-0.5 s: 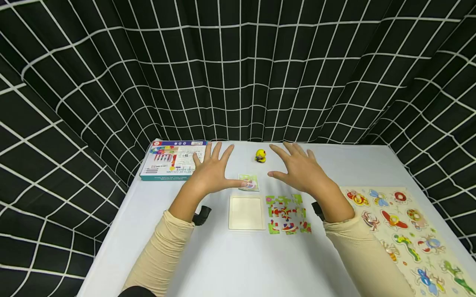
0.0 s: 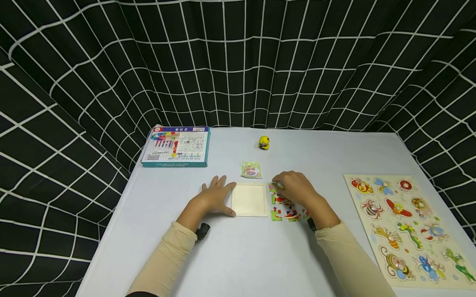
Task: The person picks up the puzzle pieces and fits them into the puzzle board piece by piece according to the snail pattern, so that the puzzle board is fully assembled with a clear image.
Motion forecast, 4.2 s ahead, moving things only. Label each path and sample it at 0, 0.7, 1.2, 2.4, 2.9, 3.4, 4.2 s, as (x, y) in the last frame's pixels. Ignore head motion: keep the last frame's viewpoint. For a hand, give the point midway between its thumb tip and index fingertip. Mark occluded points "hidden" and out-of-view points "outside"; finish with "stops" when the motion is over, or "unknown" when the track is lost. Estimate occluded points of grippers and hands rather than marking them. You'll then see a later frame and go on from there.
green corner puzzle piece with pink flower: (274, 187) (272, 187) (241, 190) stops
green edge puzzle piece: (287, 189) (287, 189) (287, 189) hidden (284, 188) (284, 188) (247, 189)
right hand: (279, 187) (277, 186) (248, 190) (267, 184) (291, 189) (290, 189) (252, 190)

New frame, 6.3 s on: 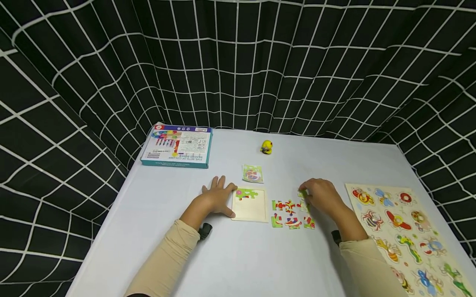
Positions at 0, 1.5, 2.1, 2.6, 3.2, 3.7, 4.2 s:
green corner puzzle piece with white lettering: (302, 194) (260, 195) stops
green and red edge puzzle piece: (277, 205) hidden (278, 205) (276, 204) (243, 202) stops
right hand: (307, 194) (267, 199) (283, 207) (280, 204) (248, 203) (246, 203) (258, 203)

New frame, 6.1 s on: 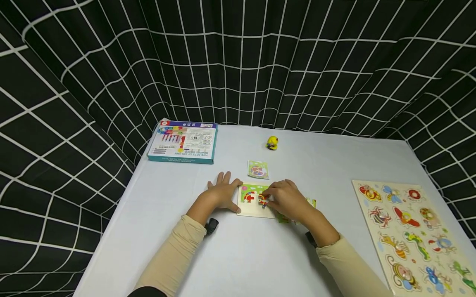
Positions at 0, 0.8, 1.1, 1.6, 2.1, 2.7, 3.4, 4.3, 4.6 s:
green edge puzzle piece with snail eyes: (312, 203) (312, 203) (312, 203) (311, 203) (309, 202) (305, 200) (265, 200) stops
right hand: (270, 201) (261, 200) (265, 200) (308, 198) (316, 204) (312, 201) (273, 202) (270, 203) (275, 204)

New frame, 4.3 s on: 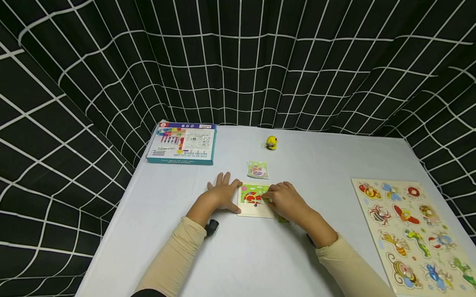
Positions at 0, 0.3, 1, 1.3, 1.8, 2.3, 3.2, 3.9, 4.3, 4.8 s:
green corner puzzle piece with red patch: (282, 219) (282, 219) (282, 216) (277, 216) (249, 209) stops
right hand: (270, 203) (275, 204) (287, 219) (283, 219) (256, 213) (252, 212) (251, 212) (289, 214) (303, 220) (297, 218)

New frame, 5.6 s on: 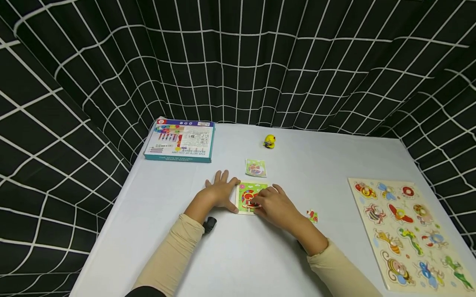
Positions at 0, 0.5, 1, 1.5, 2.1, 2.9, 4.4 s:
green, red and yellow corner puzzle piece: (312, 216) (312, 216) (312, 216) (311, 215) (312, 215) (264, 207) (263, 207)
right hand: (258, 209) (257, 209) (287, 210) (311, 217) (311, 217) (270, 211) (267, 209)

